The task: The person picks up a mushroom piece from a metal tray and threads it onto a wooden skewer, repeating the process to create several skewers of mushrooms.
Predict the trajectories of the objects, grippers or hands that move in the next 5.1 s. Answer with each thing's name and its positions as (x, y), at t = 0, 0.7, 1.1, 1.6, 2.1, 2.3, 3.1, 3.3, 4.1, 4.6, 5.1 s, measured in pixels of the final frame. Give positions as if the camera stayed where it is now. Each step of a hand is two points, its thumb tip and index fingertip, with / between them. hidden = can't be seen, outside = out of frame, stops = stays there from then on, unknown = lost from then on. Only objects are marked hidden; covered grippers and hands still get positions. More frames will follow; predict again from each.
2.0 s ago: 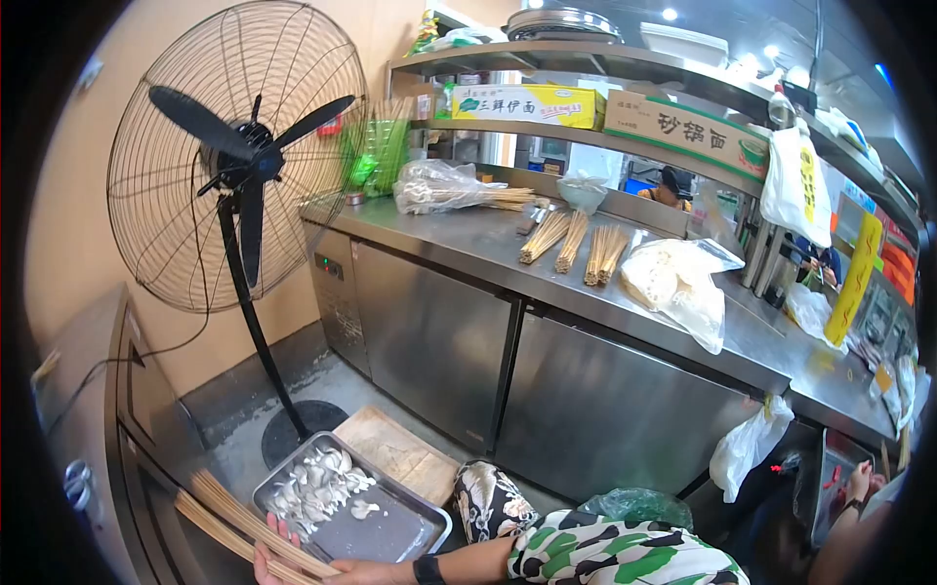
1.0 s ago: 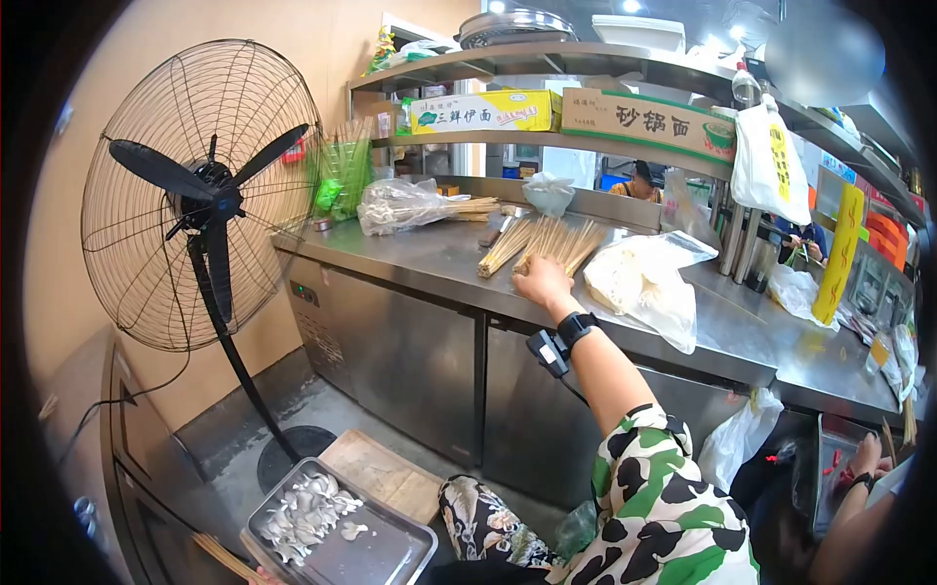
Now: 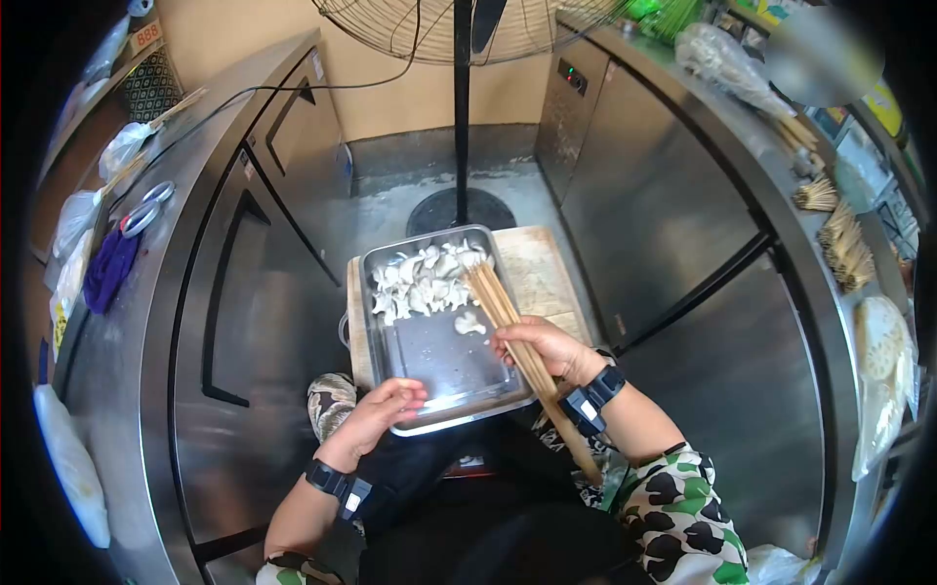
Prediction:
bundle of wooden skewers: (530, 366) (551, 336) (561, 343) (550, 346) (519, 366) (518, 358) (522, 357) (522, 359) (519, 364) (515, 373) (515, 384)
round-capped oyster mushroom piece: (468, 323) (468, 323) (497, 337) (461, 340) (415, 343) (413, 324) (485, 337) (485, 340) (419, 327) (412, 317) (407, 315)
left hand: (410, 395)/(421, 389) (444, 447)/(454, 435) (485, 354)/(496, 343) (448, 348)/(449, 337) (409, 357)/(406, 349) (411, 338)/(404, 329) (487, 355)/(480, 327) (487, 359)/(483, 331) (416, 330)/(406, 314) (407, 319)/(400, 304) (401, 319)/(388, 305)
right hand: (501, 331)/(493, 337) (528, 282)/(524, 282) (542, 294)/(534, 294) (523, 298)/(519, 295) (495, 345)/(484, 341) (496, 338)/(484, 335) (493, 341)/(483, 323) (492, 344)/(482, 325) (495, 333)/(486, 330) (487, 356)/(478, 353) (481, 370)/(470, 364)

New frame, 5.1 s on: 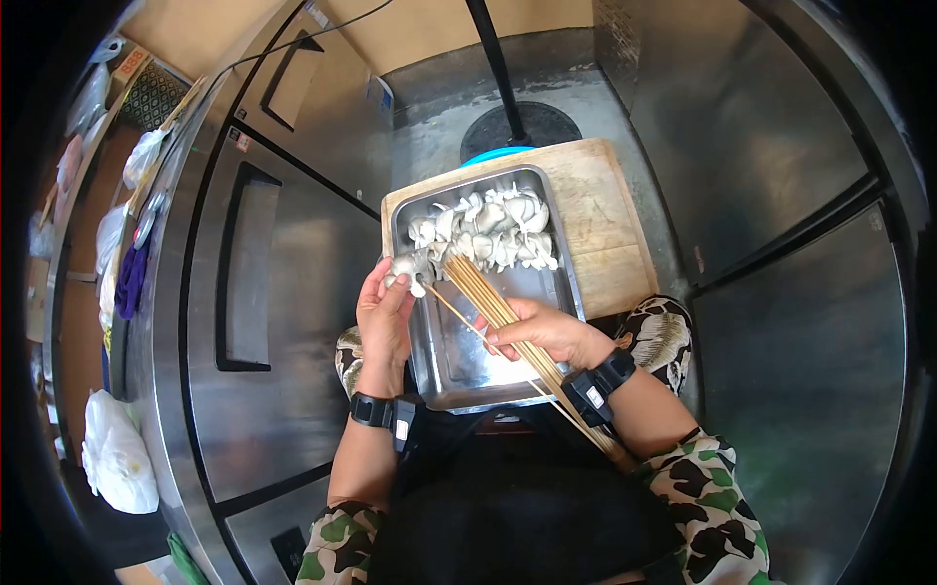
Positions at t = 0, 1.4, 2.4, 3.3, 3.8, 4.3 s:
left hand: (404, 276)/(392, 260) (409, 284)/(396, 269) (399, 282)/(409, 274) (405, 280)/(396, 266) (409, 283)/(407, 276) (416, 284)/(417, 279)

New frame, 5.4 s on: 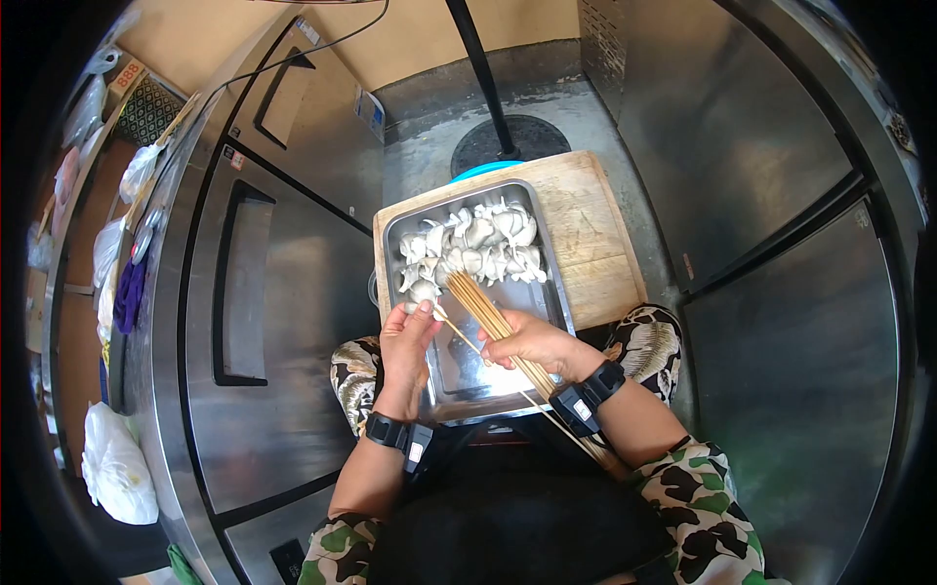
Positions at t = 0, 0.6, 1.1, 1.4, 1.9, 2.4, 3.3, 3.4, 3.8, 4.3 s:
bundle of wooden skewers: (530, 367) (533, 366) (534, 369) (529, 375) (540, 375) (550, 363) (546, 366) (545, 367) stops
round-capped oyster mushroom piece: (425, 295) (458, 314) (465, 321) (480, 331) (491, 322) (484, 331) (487, 333) (484, 335) stops
slender oyster mushroom piece: hidden hidden hidden (403, 287) (403, 287) (404, 284) (416, 285) (418, 291) (440, 295) (450, 305)
left hand: (424, 304)/(423, 304) (458, 325)/(458, 323) (466, 329)/(466, 331) (480, 333)/(473, 332) (492, 330)/(482, 322) (401, 289)/(396, 277) (409, 289)/(407, 277) (411, 293)/(411, 275) (435, 300)/(432, 279) (443, 307)/(440, 297)
right hand: (486, 355)/(483, 338) (489, 348)/(488, 332) (494, 350)/(491, 336) (508, 359)/(494, 347) (517, 359)/(512, 355) (517, 339)/(513, 330) (510, 347)/(508, 338) (506, 349)/(506, 340) (503, 352)/(502, 343) (500, 355)/(500, 344)

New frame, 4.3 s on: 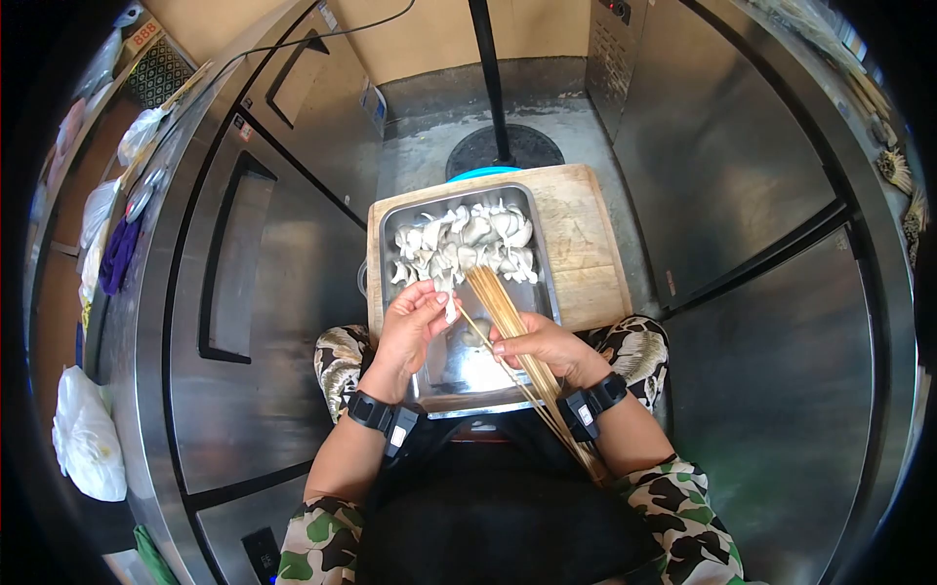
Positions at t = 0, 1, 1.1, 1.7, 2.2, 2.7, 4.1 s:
slender oyster mushroom piece: (447, 297) (369, 253) (319, 237) (189, 273) (118, 302) stops
small oyster mushroom piece: hidden hidden hidden hidden (386, 278) (417, 263) (452, 283)
left hand: (442, 296)/(439, 286) (355, 264)/(353, 250) (302, 249)/(297, 233) (83, 292)/(80, 304) (371, 269)/(375, 251) (413, 257)/(404, 259) (443, 280)/(444, 267)

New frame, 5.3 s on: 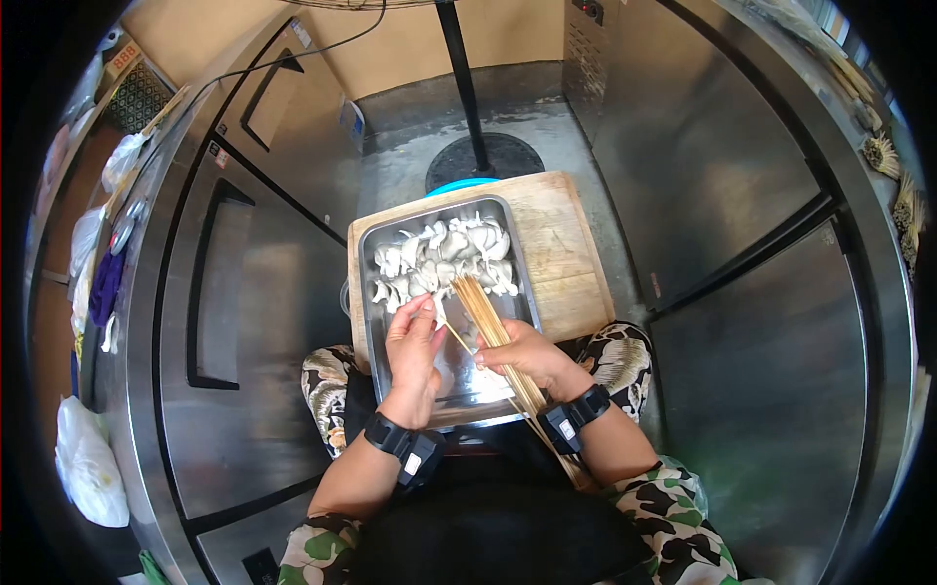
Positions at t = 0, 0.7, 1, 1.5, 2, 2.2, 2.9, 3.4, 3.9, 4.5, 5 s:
small oyster mushroom piece: (439, 309) (437, 313) (435, 317) (436, 328) (447, 332) (453, 338) (467, 332) (463, 334) (469, 326) stops
left hand: (430, 302)/(428, 298) (425, 302)/(429, 299) (425, 308)/(427, 303) (425, 319)/(427, 316) (438, 322)/(439, 322) (444, 326)/(445, 326) (474, 347)/(472, 344) (472, 344)/(469, 347) (475, 335)/(474, 340) (477, 332)/(469, 334) (480, 342)/(471, 339)
right hand: (476, 360)/(479, 345) (471, 360)/(470, 339) (474, 357)/(475, 334) (469, 375)/(469, 345) (473, 369)/(474, 341) (470, 367)/(472, 338) (482, 356)/(479, 333) (483, 362)/(480, 336) (506, 359)/(499, 353) (498, 349)/(493, 354) (499, 348)/(495, 349)

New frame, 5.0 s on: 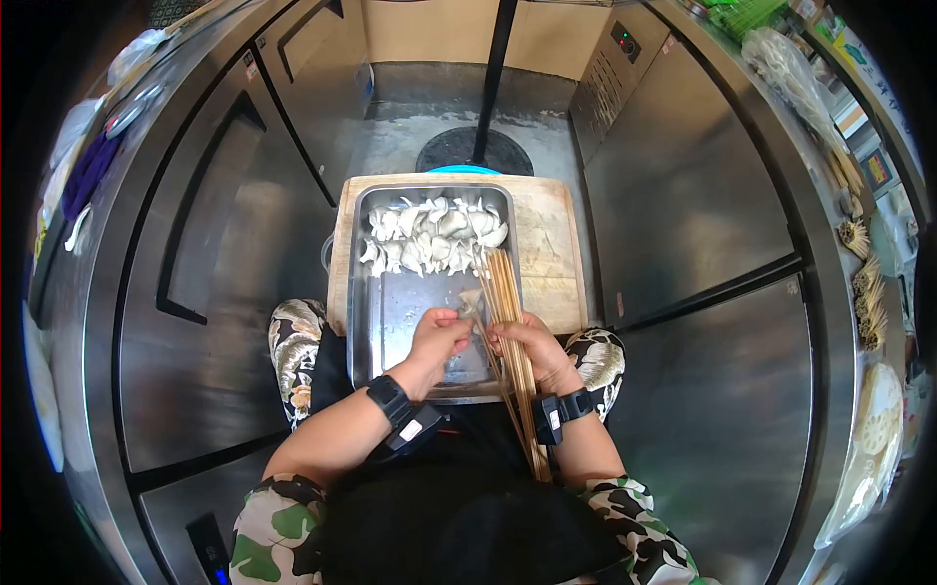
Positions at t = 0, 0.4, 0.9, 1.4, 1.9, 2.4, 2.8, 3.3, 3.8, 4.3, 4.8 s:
round-capped oyster mushroom piece: (470, 310) (480, 313) (479, 315) (479, 317) (481, 312) (471, 318) (470, 321) (466, 322) (463, 324) stops
small oyster mushroom piece: (470, 298) (481, 299) (481, 300) (481, 301) (485, 296) (473, 303) (471, 306) (469, 307) (465, 309) (462, 312) (459, 315)
small white oyster mushroom piece: (369, 252) (369, 252) (369, 252) (369, 247) (368, 247) (400, 257) (439, 268) (430, 270) (433, 267) (433, 274) (429, 283)
left hand: (469, 320)/(459, 316) (461, 294)/(464, 293) (497, 298)/(498, 301) (369, 250)/(364, 240) (362, 250)/(361, 244) (408, 271)/(414, 247) (437, 270)/(445, 266) (427, 268)/(426, 262) (432, 266)/(429, 256) (434, 267)/(423, 268) (430, 275)/(419, 278)
right hand: (496, 327)/(491, 328) (509, 333)/(503, 328) (511, 338)/(503, 330) (503, 333)/(502, 330) (504, 329)/(500, 325) (496, 335)/(493, 333) (493, 342)/(494, 335) (487, 343)/(488, 336) (483, 343)/(484, 337) (479, 349)/(482, 340) (474, 351)/(473, 340)

